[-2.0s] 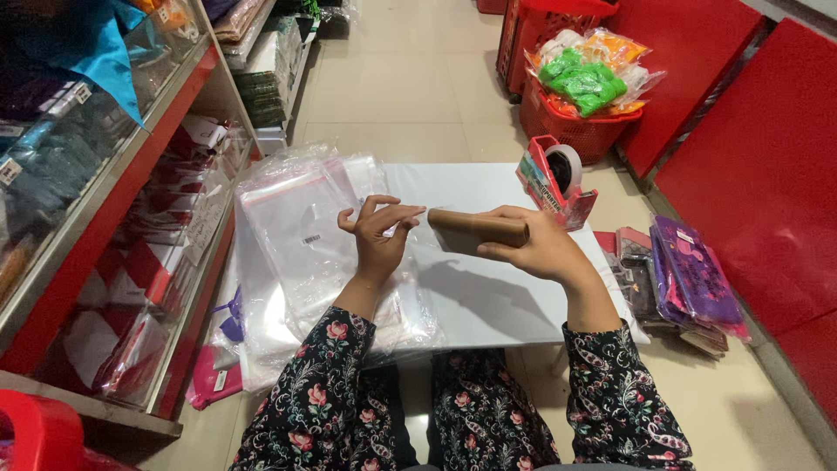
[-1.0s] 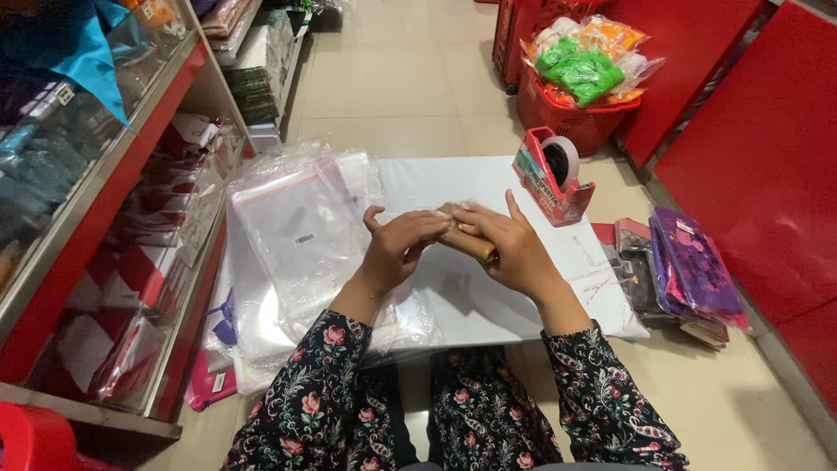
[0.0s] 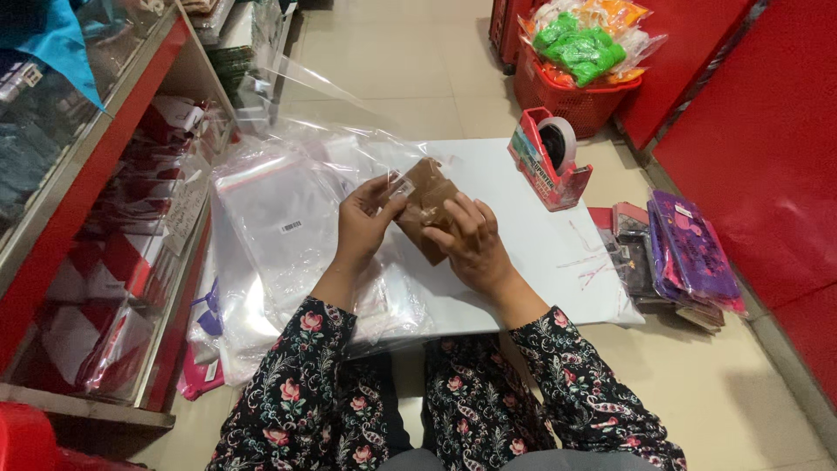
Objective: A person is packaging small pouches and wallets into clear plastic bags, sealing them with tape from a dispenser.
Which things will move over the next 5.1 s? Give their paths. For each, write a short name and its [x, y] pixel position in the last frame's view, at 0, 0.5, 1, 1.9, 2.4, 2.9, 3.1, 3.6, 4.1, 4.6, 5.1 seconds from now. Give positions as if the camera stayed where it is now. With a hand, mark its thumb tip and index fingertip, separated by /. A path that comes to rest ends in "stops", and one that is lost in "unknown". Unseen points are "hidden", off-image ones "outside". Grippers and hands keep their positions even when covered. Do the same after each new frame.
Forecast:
clear plastic bag: [379, 157] [427, 190] [426, 185] [424, 159] [427, 167] [425, 166] [423, 165] [427, 173] [426, 175] stops
left hand: [406, 200]/[394, 176] [425, 221]/[411, 170] [406, 209]/[399, 194] [402, 203]/[399, 203] [408, 206]/[401, 203] [405, 206]/[398, 197] [405, 210]/[395, 199] [411, 221]/[401, 216] [413, 229]/[402, 223] [406, 214]/[397, 200] [404, 218]/[398, 215]
right hand: [443, 233]/[427, 226] [468, 206]/[473, 172] [465, 215]/[476, 186] [471, 200]/[468, 204] [467, 208]/[473, 196] [457, 230]/[469, 201] [463, 214]/[466, 189] [459, 214]/[463, 206] [463, 218]/[465, 220] [457, 229]/[462, 194] [459, 220]/[465, 216]

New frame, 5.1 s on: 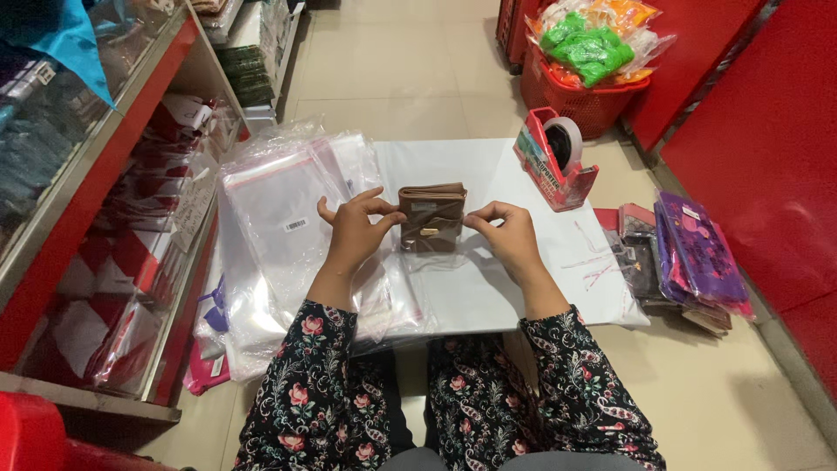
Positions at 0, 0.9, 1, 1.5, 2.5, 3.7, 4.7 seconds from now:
clear plastic bag: [430, 181] [434, 178] [432, 178] [432, 187] [434, 200] [434, 212] [437, 222]
left hand: [409, 217]/[402, 215] [425, 224]/[404, 191] [422, 227]/[401, 181] [413, 243]/[403, 212] [407, 228]/[398, 224] [415, 222]/[402, 206] [402, 243]/[403, 229]
right hand: [464, 219]/[469, 216] [463, 230]/[469, 225] [462, 231]/[468, 226] [446, 239]/[463, 221] [443, 242]/[458, 221] [460, 226]/[463, 225] [467, 226]/[468, 213]

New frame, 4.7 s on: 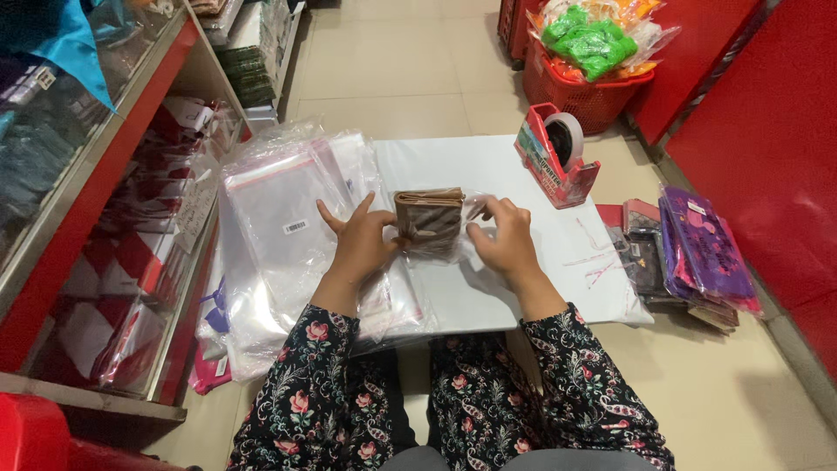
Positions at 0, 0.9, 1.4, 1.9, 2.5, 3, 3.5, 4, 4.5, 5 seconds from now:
left hand: [402, 242]/[403, 228] [396, 211]/[395, 215] [406, 219]/[395, 211] [405, 221]/[389, 221] [421, 234]/[402, 218] [369, 205]/[379, 179] [417, 220]/[398, 213] [403, 213]/[385, 204] [404, 212]/[382, 191] [408, 216]/[390, 195]
right hand: [467, 224]/[468, 211] [462, 213]/[465, 210] [449, 228]/[464, 206] [446, 237]/[455, 212] [453, 247]/[454, 222] [455, 230]/[459, 197] [481, 210]/[483, 170] [454, 216]/[468, 204] [512, 187]/[506, 190] [459, 219]/[478, 211]

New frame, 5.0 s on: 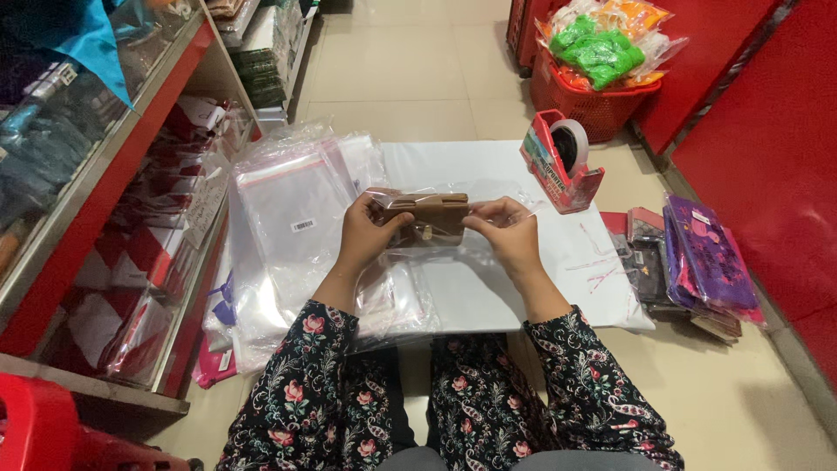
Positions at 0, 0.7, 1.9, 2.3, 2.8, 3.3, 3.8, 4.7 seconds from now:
brown wallet: [428, 218] [432, 232] [443, 206] [461, 188] [458, 192] [452, 201] [443, 209] [442, 207]
clear plastic bag: [447, 217] [451, 229] [463, 210] [479, 189] [475, 192] [472, 201] [463, 209] [463, 209]
left hand: [413, 216]/[396, 195] [409, 205]/[417, 206] [384, 179]/[384, 182] [415, 207]/[410, 202] [411, 204]/[405, 201] [400, 207]/[401, 189] [387, 208]/[396, 193] [393, 215]/[392, 206]
right hand: [463, 221]/[482, 213] [461, 225]/[475, 202] [465, 207]/[484, 168] [486, 190]/[513, 161] [498, 194]/[505, 178] [485, 216]/[500, 215] [482, 235]/[479, 223] [490, 220]/[486, 191]

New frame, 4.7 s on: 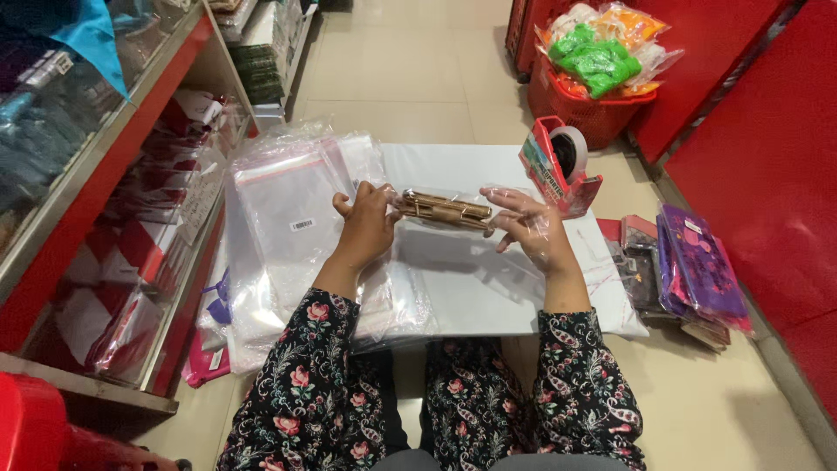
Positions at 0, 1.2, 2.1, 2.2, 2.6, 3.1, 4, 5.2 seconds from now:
brown wallet: [445, 211] [453, 207] [460, 208] [458, 209] [449, 221] [451, 220] [444, 220] [444, 228]
left hand: [394, 217]/[394, 207] [399, 213]/[395, 202] [403, 227]/[401, 226] [404, 228]/[402, 222] [411, 203]/[408, 200] [417, 196]/[419, 190] [413, 167]/[421, 180] [419, 173]/[422, 186]
right hand: [493, 224]/[490, 196] [490, 218]/[494, 195] [501, 205]/[501, 192] [499, 204]/[499, 190] [491, 209]/[490, 192] [486, 210]/[496, 223] [479, 223]/[489, 212] [474, 235]/[478, 223]

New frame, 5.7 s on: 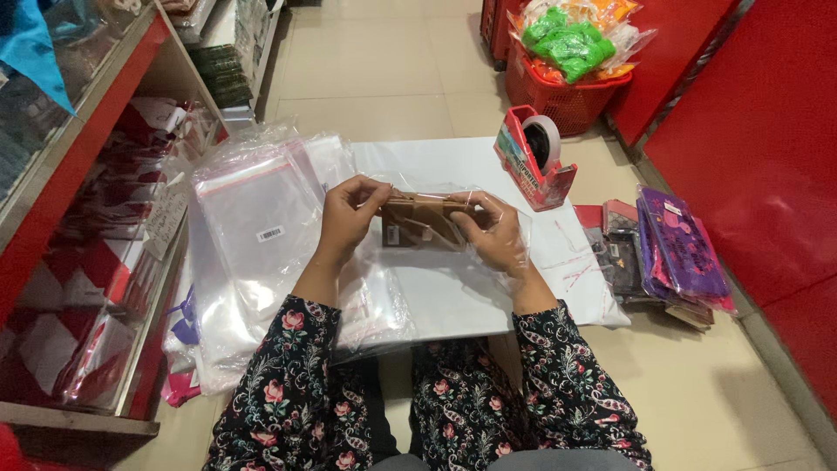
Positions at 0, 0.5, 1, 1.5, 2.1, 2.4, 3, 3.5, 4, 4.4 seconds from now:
brown wallet: [425, 221] [418, 227] [423, 227] [421, 223] [435, 187] [435, 180] [438, 182] [436, 185] [423, 215] [415, 222]
clear plastic bag: [445, 224] [440, 228] [443, 233] [443, 231] [453, 198] [453, 191] [455, 196] [450, 193] [444, 215] [436, 225]
left hand: [390, 188]/[388, 188] [388, 184]/[387, 194] [393, 185]/[390, 202] [402, 200]/[398, 205] [405, 213]/[337, 178] [404, 191]/[392, 203] [416, 204]/[401, 214] [382, 191]/[352, 168] [394, 197]/[388, 165] [388, 189]/[388, 188]
right hand: [450, 214]/[452, 197] [440, 231]/[441, 204] [436, 233]/[437, 207] [435, 230]/[438, 201] [461, 199]/[478, 174] [454, 204]/[477, 169] [458, 203]/[467, 184] [458, 206]/[478, 183] [434, 228]/[456, 196] [430, 234]/[459, 216]

